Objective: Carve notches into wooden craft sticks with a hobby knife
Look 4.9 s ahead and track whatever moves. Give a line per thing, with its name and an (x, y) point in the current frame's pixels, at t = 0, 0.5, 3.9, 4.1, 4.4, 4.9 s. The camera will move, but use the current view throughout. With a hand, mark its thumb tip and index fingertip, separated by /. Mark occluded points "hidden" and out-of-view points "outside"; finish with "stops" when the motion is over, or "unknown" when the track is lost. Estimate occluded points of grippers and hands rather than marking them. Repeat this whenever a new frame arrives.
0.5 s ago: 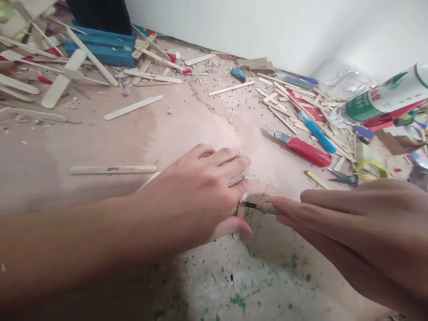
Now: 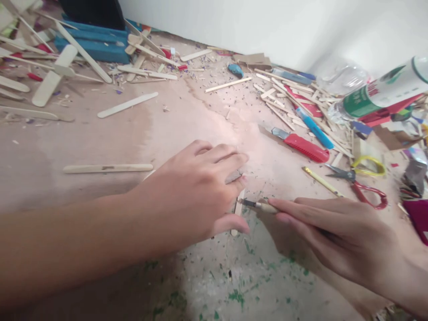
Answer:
wooden-handled hobby knife: (270, 209) (268, 210) hidden hidden hidden (346, 207)
left hand: (247, 224)/(238, 185) (246, 224)/(239, 185) (252, 227)/(244, 181) (252, 227)/(244, 182) (251, 228)/(244, 183) (265, 224)/(250, 184)

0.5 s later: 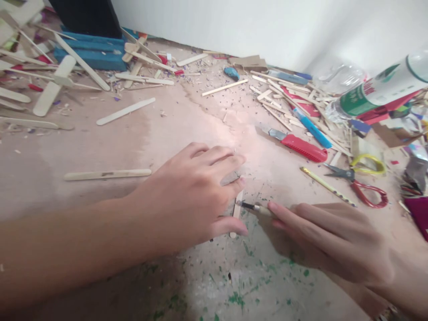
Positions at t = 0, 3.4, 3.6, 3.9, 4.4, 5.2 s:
wooden-handled hobby knife: (266, 211) hidden hidden hidden (344, 206) (262, 207)
left hand: (245, 225)/(237, 186) (250, 229)/(242, 182) (251, 229)/(242, 184) (249, 230)/(242, 185) (262, 225)/(248, 186) (257, 223)/(245, 185)

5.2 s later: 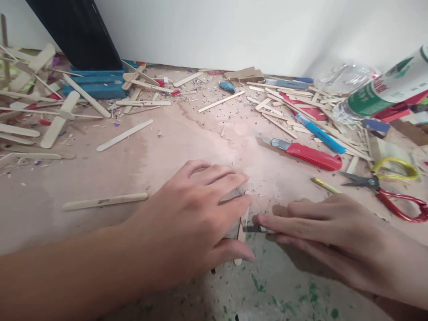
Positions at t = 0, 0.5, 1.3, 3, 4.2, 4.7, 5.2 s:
wooden-handled hobby knife: (269, 230) (270, 223) (265, 223) (251, 222) (259, 227) (291, 230) (324, 234)
notched wooden craft stick: (242, 231) (243, 229) (243, 231) (244, 227) (244, 229) (242, 232) (247, 254)
left hand: (263, 251)/(248, 204) (258, 253)/(250, 202) (256, 250)/(250, 201) (257, 246)/(247, 201) (251, 246)/(246, 200) (255, 255)/(245, 201) (232, 214)/(236, 230)
right hand: (287, 232)/(254, 224) (286, 225)/(259, 217) (288, 228)/(254, 219) (299, 229)/(259, 234) (315, 243)/(261, 230) unknown

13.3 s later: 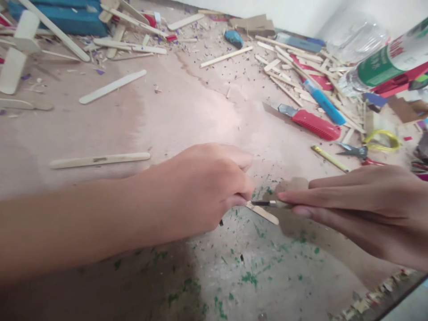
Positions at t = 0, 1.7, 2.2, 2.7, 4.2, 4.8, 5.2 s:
wooden-handled hobby knife: (284, 205) hidden hidden (275, 208) (276, 206) (277, 207) (288, 214)
left hand: (242, 191)/(239, 209) (255, 231)/(265, 187) (252, 233)/(264, 186) (254, 232)/(264, 187) (253, 237)/(262, 188) (256, 230)/(264, 187) (245, 201)/(237, 216)

